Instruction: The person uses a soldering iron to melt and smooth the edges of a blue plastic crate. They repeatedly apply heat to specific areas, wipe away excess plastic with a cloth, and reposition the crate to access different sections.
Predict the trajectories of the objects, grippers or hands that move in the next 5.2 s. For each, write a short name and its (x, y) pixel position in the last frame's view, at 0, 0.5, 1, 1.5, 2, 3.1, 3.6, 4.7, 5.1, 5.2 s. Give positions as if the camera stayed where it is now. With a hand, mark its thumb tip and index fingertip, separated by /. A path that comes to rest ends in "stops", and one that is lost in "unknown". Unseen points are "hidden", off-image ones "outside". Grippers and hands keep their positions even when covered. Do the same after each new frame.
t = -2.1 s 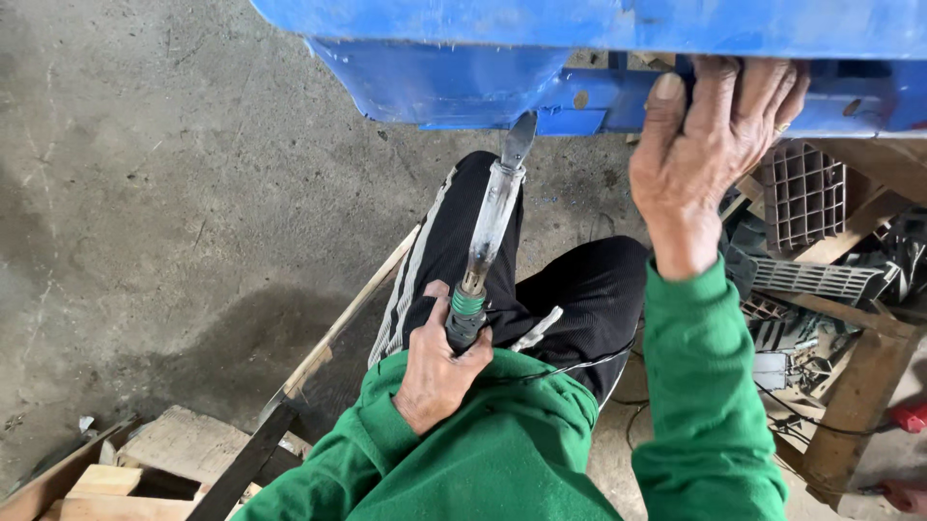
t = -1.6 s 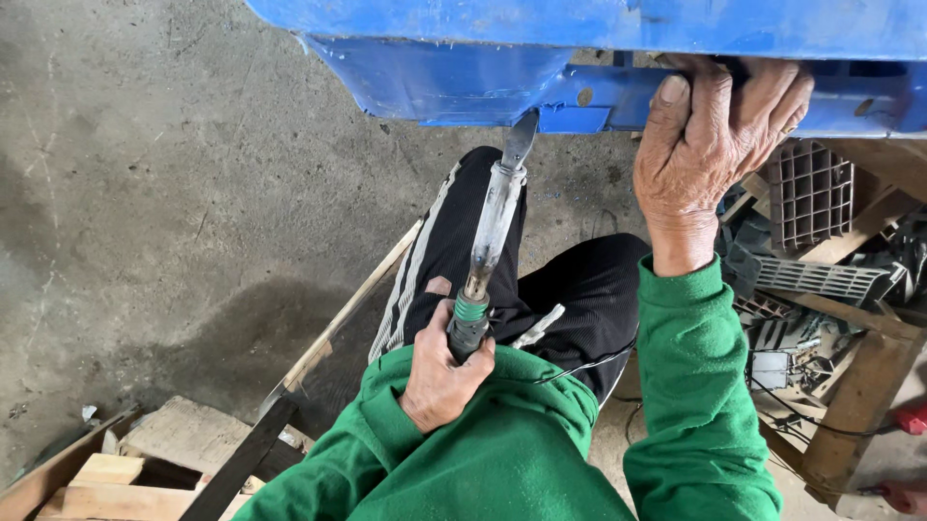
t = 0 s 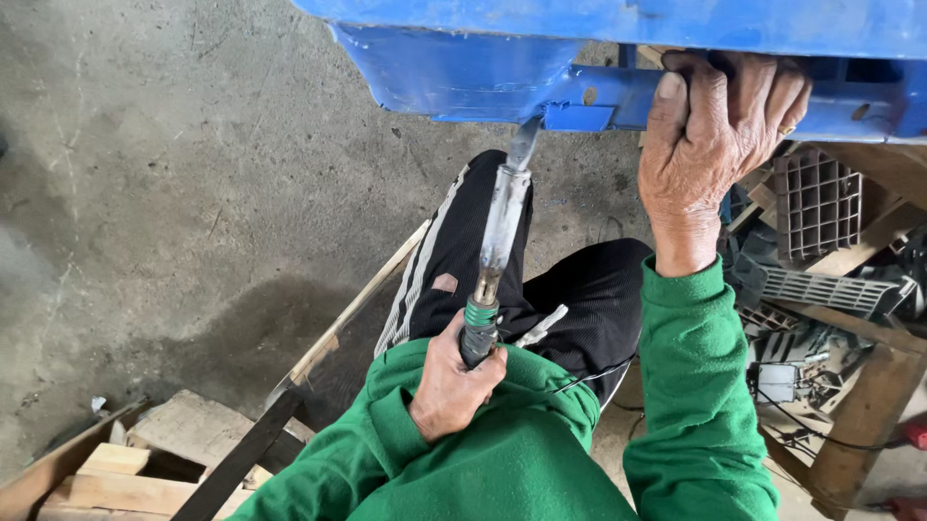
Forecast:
soldering iron with green and black handle: (498, 243) (500, 247) (500, 238) (497, 238) (494, 242) (494, 237) (492, 232) (537, 277) (558, 276) (559, 274)
large blue plastic crate: (608, 55) (603, 56) (607, 58) (597, 58) (608, 64) (601, 64) (605, 60) (558, 38) (521, 75) (520, 77)
left hand: (505, 353)/(498, 330) (508, 354)/(502, 329) (509, 347)/(496, 329) (512, 348)/(504, 327) (502, 356)/(496, 327) (503, 350)/(496, 335) (498, 347)/(491, 332) (428, 269)/(440, 233) (389, 156)/(427, 184) (396, 163)/(433, 183)
right hand: (670, 75)/(671, 68) (671, 73)/(672, 65) (665, 72)/(675, 62) (657, 66)/(664, 55) (670, 66)/(674, 53) (658, 60)/(667, 48) (666, 61)/(671, 50) (540, 369)/(539, 348) (588, 372)/(612, 318) (590, 370)/(613, 317)

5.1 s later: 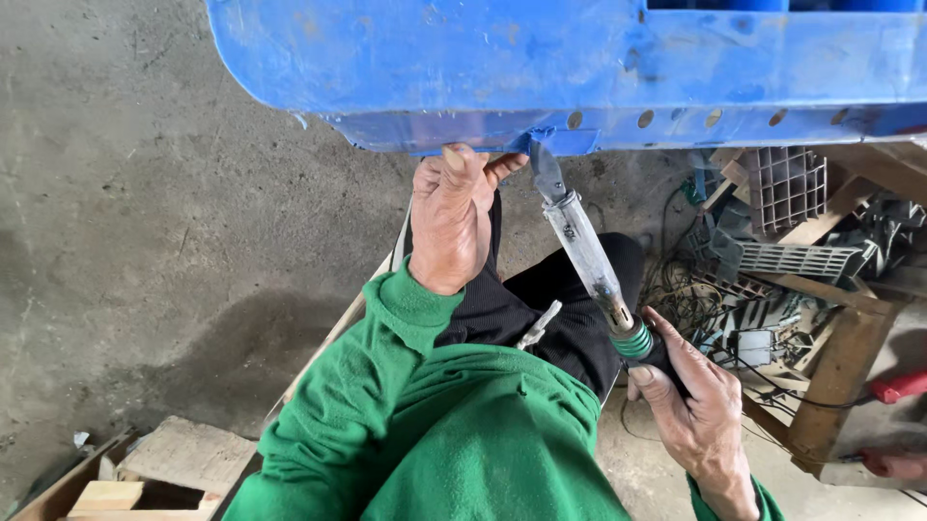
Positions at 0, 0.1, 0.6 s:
soldering iron with green and black handle: (597, 272) (597, 270) (615, 266)
left hand: (448, 156)/(480, 185) (453, 164)/(483, 183) (463, 175)/(478, 170)
right hand: (636, 367)/(653, 312) (636, 365)/(653, 311) (664, 360)/(666, 311)

